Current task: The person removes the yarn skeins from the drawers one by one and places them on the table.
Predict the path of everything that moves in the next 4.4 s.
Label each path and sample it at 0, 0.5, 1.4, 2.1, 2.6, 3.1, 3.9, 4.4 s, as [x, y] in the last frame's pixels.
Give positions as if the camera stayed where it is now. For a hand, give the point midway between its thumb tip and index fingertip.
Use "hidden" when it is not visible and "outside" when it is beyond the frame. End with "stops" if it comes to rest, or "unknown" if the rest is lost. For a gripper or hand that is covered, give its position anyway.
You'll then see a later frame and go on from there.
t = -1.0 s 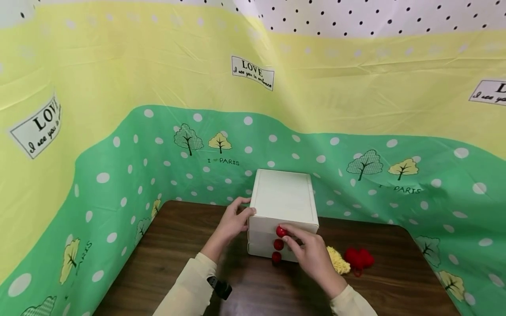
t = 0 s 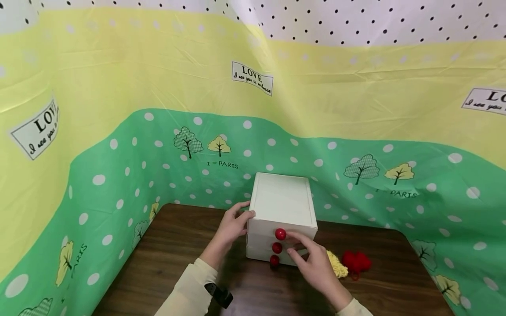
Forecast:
white drawer with red knob: [278, 245] [278, 245] [278, 244] [278, 253] [278, 261] [277, 267] [277, 277] [277, 280]
right hand: [294, 243] [294, 252] [284, 252] [283, 261] [284, 269] [284, 276] [284, 287] [284, 290]

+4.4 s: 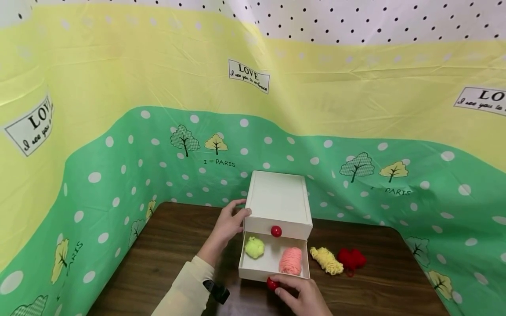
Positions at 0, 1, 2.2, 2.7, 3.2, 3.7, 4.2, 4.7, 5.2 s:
right hand: [280, 287] [285, 292] [295, 265] [295, 261] [291, 264] [293, 266] [293, 266] [296, 262] [303, 259]

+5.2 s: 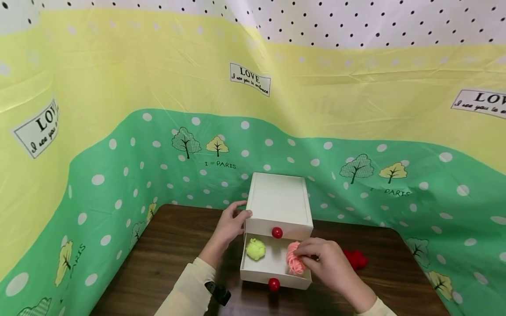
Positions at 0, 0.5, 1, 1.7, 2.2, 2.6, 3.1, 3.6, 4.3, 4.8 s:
pink yarn skein: [296, 258] [309, 257] [322, 259] [320, 270] [323, 275] [323, 277] [324, 277] [318, 272] stops
right hand: [305, 259] [317, 257] [330, 259] [327, 270] [332, 276] [332, 279] [334, 283] [330, 279] [320, 257] [302, 255]

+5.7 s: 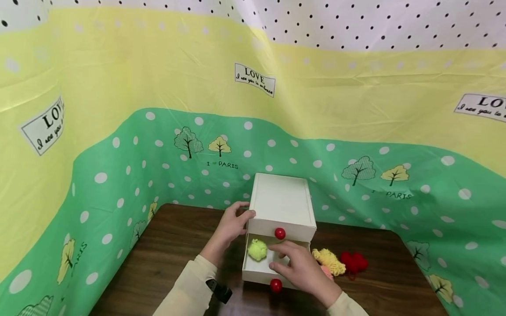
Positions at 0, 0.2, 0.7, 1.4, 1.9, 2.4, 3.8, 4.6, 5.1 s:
lime green yarn ball: [258, 250] [258, 250] [257, 251] [258, 258] [259, 261] [260, 263] [282, 257] [303, 253] [316, 254]
right hand: [276, 258] [274, 258] [267, 254] [265, 259] [266, 264] [267, 265] [290, 260] [311, 256] [325, 257]

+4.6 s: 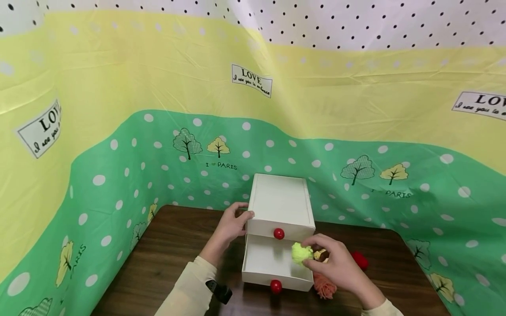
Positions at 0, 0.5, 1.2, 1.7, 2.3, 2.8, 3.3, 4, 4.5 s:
lime green yarn ball: [302, 253] [316, 255] [331, 262] [342, 274] [348, 282] [350, 288] stops
right hand: [310, 256] [323, 257] [338, 263] [348, 273] [352, 281] [355, 287] [354, 285] [356, 279] [350, 271]

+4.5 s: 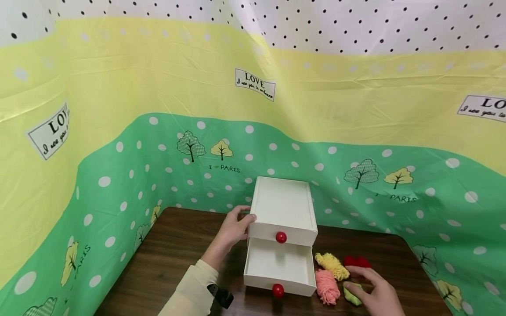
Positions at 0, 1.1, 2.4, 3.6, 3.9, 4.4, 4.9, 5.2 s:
white drawer with red knob: [279, 284] [279, 284] [279, 283] [280, 274] [280, 270] [279, 261] [279, 253] [279, 250]
right hand: [353, 276] [320, 283] [289, 300] [286, 282] [285, 278] [286, 269] [286, 261] [286, 258]

